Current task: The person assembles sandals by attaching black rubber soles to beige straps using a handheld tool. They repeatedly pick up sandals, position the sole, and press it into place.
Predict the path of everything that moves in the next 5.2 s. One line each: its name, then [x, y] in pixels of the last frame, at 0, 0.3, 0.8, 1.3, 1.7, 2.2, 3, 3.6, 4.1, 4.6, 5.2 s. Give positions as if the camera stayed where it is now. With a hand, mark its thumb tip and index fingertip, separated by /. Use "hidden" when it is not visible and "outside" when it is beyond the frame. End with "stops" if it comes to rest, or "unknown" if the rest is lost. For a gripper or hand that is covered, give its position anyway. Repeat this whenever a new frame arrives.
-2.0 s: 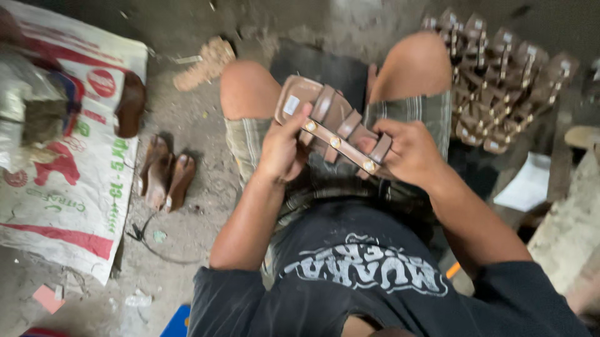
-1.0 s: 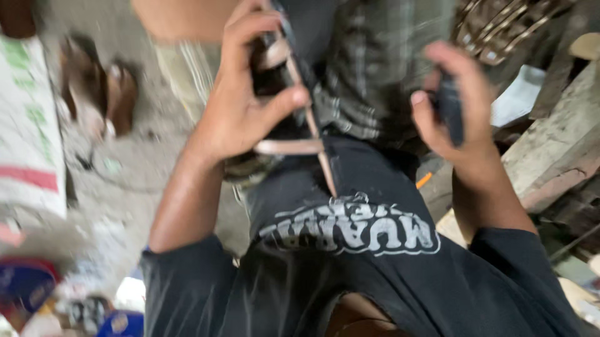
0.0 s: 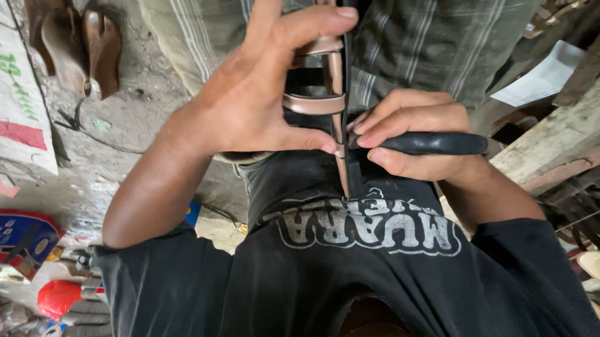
beige strappy sandal: [326, 94] [327, 94] [321, 86] [328, 82] [333, 75] [343, 102] [357, 71] [371, 76] [392, 76] [420, 73] [423, 127]
black-handled hand tool: [420, 143] [423, 139] [414, 109] [431, 111] [441, 121] [492, 130] [487, 98] [515, 124] [573, 142] [568, 162] [574, 186]
left hand: [328, 146]/[326, 25] [334, 137]/[329, 22] [332, 105]/[328, 12] [326, 123]/outside [341, 111]/outside [364, 117]/outside [376, 111]/outside [394, 105]/[397, 31] [419, 112]/[430, 40] [440, 120]/outside [445, 170]/[519, 69]
right hand: [371, 152]/[369, 140] [366, 147]/[364, 132] [361, 113]/[361, 97] [378, 118]/[379, 102] [378, 117]/[381, 101] [416, 131]/[419, 109] [425, 104]/[428, 81] [441, 119]/[446, 100] [469, 129]/[478, 112] [478, 140]/[487, 115] [481, 172]/[486, 159]

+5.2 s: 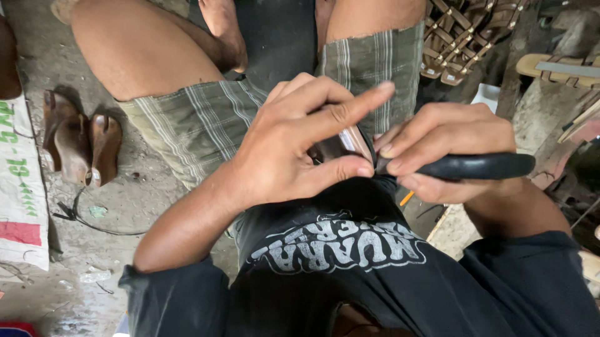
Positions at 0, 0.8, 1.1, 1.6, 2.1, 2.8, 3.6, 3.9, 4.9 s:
beige strappy sandal: [339, 145] [329, 165] [325, 166] [315, 170] [318, 129] [335, 136] [312, 81] [304, 137] [307, 148]
black-handled hand tool: [457, 167] [421, 184] [415, 178] [407, 185] [372, 158] [372, 158] [372, 158] [366, 152] [386, 182]
left hand: [369, 176]/[382, 94] [352, 200]/[367, 139] [347, 194]/[365, 149] [345, 205]/[365, 173] [315, 126]/[315, 101] [327, 155]/[323, 134] [276, 97]/[224, 17] [300, 170]/[280, 74] [324, 196]/[304, 111]
right hand: [404, 176]/[403, 165] [380, 198]/[381, 190] [374, 194]/[374, 187] [370, 205]/[367, 196] [370, 149]/[359, 118] [375, 135]/[373, 126] [382, 134]/[395, 122] [368, 171]/[350, 153] [349, 200]/[345, 189]

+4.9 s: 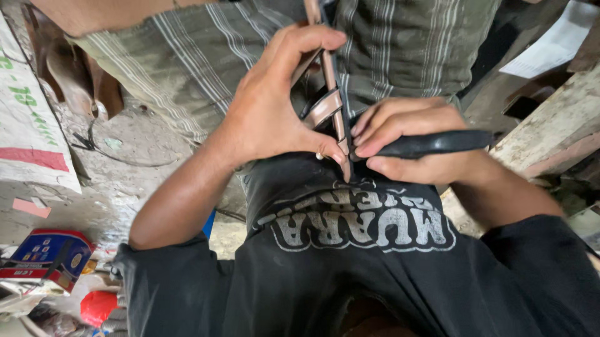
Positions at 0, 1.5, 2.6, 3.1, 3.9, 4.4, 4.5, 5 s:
beige strappy sandal: [326, 94] [328, 95] [320, 103] [319, 104] [323, 111] [328, 109] [326, 102] outside
black-handled hand tool: [424, 144] [435, 128] [451, 122] [447, 94] [448, 101] [474, 89] [467, 83] [400, 106]
left hand: [343, 153]/[326, 40] [342, 154]/[344, 76] [322, 132]/[295, 0] [320, 116]/[306, 2] [318, 112]/[311, 21] [330, 104]/outside [321, 92]/outside outside
right hand: [372, 162]/[370, 149] [374, 153]/[368, 136] [374, 146]/[370, 131] [374, 131]/[365, 112] [369, 123]/[368, 102] [390, 114]/[375, 91] [395, 90]/[386, 52] [413, 79]/[416, 17]

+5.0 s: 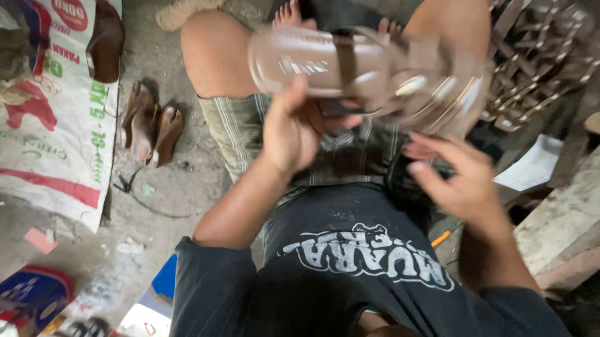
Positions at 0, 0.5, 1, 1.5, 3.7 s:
beige strappy sandal: [370, 75] [354, 103] [388, 78] [391, 72] [570, 132]
left hand: [307, 88]/[319, 49] [313, 94]/[327, 73] [340, 52]/[365, 52] [335, 49]/[360, 48] [286, 9]/outside
right hand: [415, 169]/[416, 130] [392, 129]/[391, 111] [423, 95]/[443, 81] [455, 93]/[455, 75] [594, 121]/outside

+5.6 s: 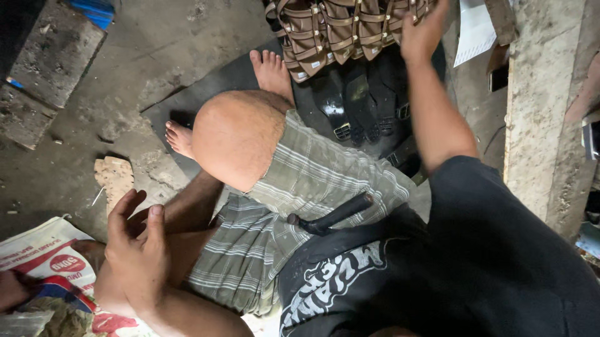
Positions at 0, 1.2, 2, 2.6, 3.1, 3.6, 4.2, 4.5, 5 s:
left hand: [156, 208]/[132, 193] [157, 207]/[133, 190] [158, 205]/[132, 190] [147, 217]/[124, 201] [110, 190]/[71, 173] outside outside outside outside
right hand: [406, 1]/outside [385, 38]/[382, 20] [340, 41]/[340, 31] [378, 95]/[375, 97] [335, 72]/[335, 71] outside outside outside outside

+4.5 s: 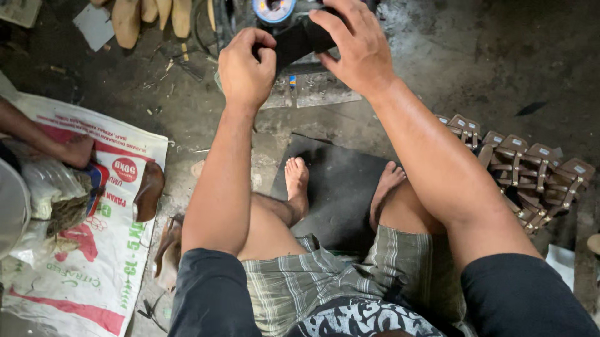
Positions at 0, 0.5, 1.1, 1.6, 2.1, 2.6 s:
black rubber sole: [298, 41] [288, 11] [316, 40] [256, 20] [301, 73] [396, 247]
left hand: [262, 50]/[267, 44] [257, 48]/[240, 19] [291, 80]/[278, 55] [255, 51]/[235, 42] [278, 100]/[274, 91] [371, 244]/[371, 230]
right hand: [323, 55]/[321, 18] [316, 32]/outside [344, 56]/[349, 9] [381, 22]/outside unknown

